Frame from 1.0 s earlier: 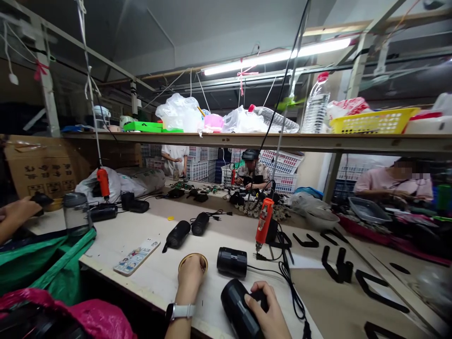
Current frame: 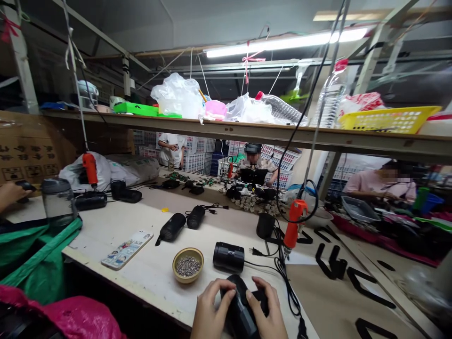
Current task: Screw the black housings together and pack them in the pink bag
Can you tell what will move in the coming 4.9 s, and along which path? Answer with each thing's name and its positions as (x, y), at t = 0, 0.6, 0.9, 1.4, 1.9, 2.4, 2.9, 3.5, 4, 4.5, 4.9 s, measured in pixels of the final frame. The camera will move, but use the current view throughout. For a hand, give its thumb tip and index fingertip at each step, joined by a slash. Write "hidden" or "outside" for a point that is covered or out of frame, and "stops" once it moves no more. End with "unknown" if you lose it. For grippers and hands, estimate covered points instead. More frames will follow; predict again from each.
black cylindrical housing with bracket: (240, 306) (243, 303) (245, 308) (246, 313) stops
orange electric screwdriver: (294, 226) (277, 235) (272, 249) (291, 253) (280, 255) (284, 257) (300, 256) (297, 256) (293, 254) (281, 249) (245, 235)
left hand: (233, 287)/(235, 291) (234, 291)/(234, 293) (235, 292)/(235, 294) (235, 295)/(231, 291) (237, 296)/(234, 292) (238, 299)/(234, 292) outside/(236, 280) outside/(237, 281) outside/(237, 281) outside/(238, 282) outside/(235, 280)
right hand: (252, 288)/(253, 279) (276, 237)/(273, 236) (259, 245)/(263, 245) (274, 244)/(275, 235) (264, 248)/(267, 237) (266, 250)/(269, 238) (280, 249)/(283, 239) (278, 247)/(280, 237) (275, 246)/(278, 235) (261, 241)/(260, 241) (231, 240)/(233, 242)

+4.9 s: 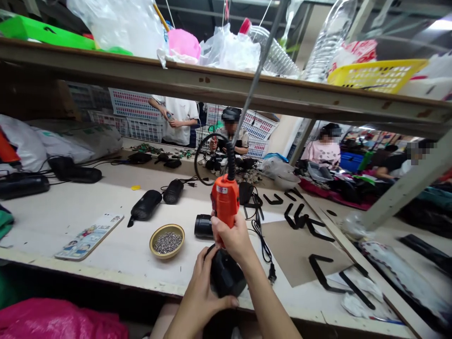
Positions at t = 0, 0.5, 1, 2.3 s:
orange electric screwdriver: (226, 209) (248, 221) (285, 228) (265, 206)
right hand: (211, 218)/(213, 219) (232, 214)/(231, 213) (275, 224)/(285, 220) (230, 269)/(236, 253)

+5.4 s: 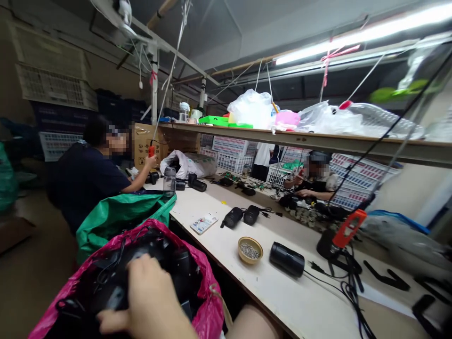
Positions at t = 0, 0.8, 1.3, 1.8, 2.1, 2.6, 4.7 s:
black cylindrical housing with cord: (287, 259) (287, 259) (286, 257) (285, 252) (285, 259) (282, 254) (282, 280)
black U-shaped bracket: hidden hidden (414, 262) (414, 262) (429, 276) outside (328, 247)

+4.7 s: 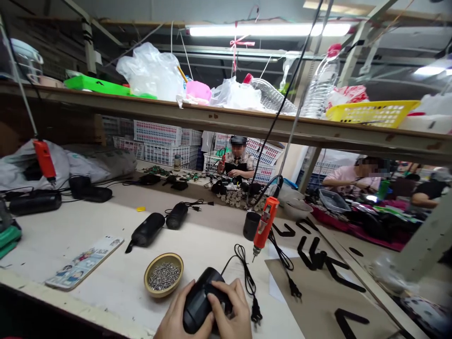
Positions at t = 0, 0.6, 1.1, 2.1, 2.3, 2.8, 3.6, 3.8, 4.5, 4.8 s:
orange electric screwdriver: (265, 224) (265, 224) (265, 224) (265, 224) (265, 224) (265, 224) (265, 224) (260, 216) (252, 245) (253, 246)
black U-shaped bracket: (221, 296) (190, 293) (189, 301) (200, 305) (197, 307) (184, 310) (190, 313) (194, 305) hidden hidden
left hand: (204, 307)/(194, 280) (203, 323)/(203, 280) (171, 265)/(178, 265) (174, 265)/(175, 270) (173, 258)/(175, 263) (167, 267)/(163, 268) (195, 293)/(194, 284) (191, 292)/(192, 285) (190, 294)/(191, 291) (190, 294)/(191, 291)
right hand: (213, 291)/(212, 283) (210, 290)/(209, 287) (210, 290)/(209, 286) (212, 292)/(210, 286) (212, 292)/(211, 285) (211, 292)/(210, 285) (287, 233)/(278, 231) (266, 218)/(252, 221) (223, 245)/(225, 239) (222, 247)/(224, 240)

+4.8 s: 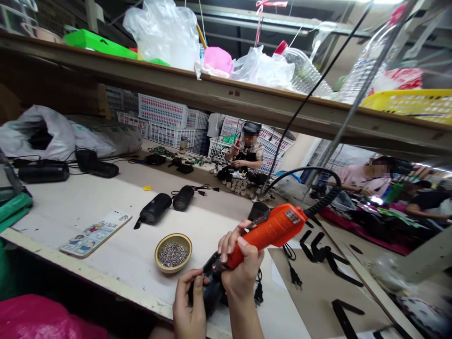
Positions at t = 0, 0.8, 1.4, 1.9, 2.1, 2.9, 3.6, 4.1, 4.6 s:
orange electric screwdriver: (264, 236) (267, 229) (275, 229) (278, 226) (278, 227) (272, 226) (291, 233) (267, 227) (229, 214)
black U-shaped bracket: hidden (227, 292) (231, 289) (235, 288) (235, 289) (232, 276) (233, 276) hidden hidden
left hand: (201, 275)/(200, 272) (198, 275)/(200, 267) (200, 279)/(217, 269) (219, 291)/(218, 266) (219, 291)/(217, 263) (218, 290)/(218, 264) (209, 296)/(217, 268) (210, 296)/(218, 268) (210, 296)/(213, 267)
right hand: (239, 236)/(241, 229) (243, 230)/(245, 222) (250, 229)/(253, 221) (253, 228)/(256, 222) (254, 228)/(256, 222) (249, 228)/(252, 220) (265, 234)/(266, 225) (243, 230)/(248, 219) (210, 228)/(213, 221)

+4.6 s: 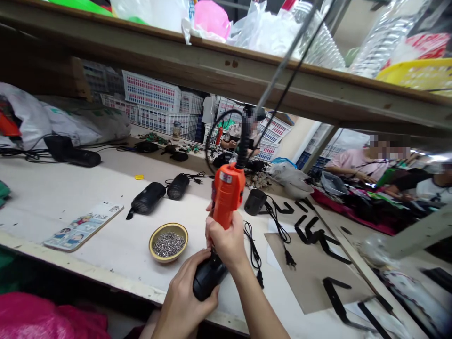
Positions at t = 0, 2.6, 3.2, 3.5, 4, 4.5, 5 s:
black cylindrical housing with cord: (210, 274) (210, 290) (205, 284) (205, 285) (205, 283) (206, 284) (206, 279)
orange electric screwdriver: (226, 202) (300, 191) stops
black U-shaped bracket: hidden (215, 265) (206, 257) (210, 258) (207, 252) (209, 252) (207, 248)
right hand: (206, 218)/(208, 210) (232, 276)/(228, 273) (218, 279)/(212, 265) (219, 286)/(216, 269) (200, 296)/(211, 261) (203, 289)/(210, 256) (206, 287)/(207, 251)

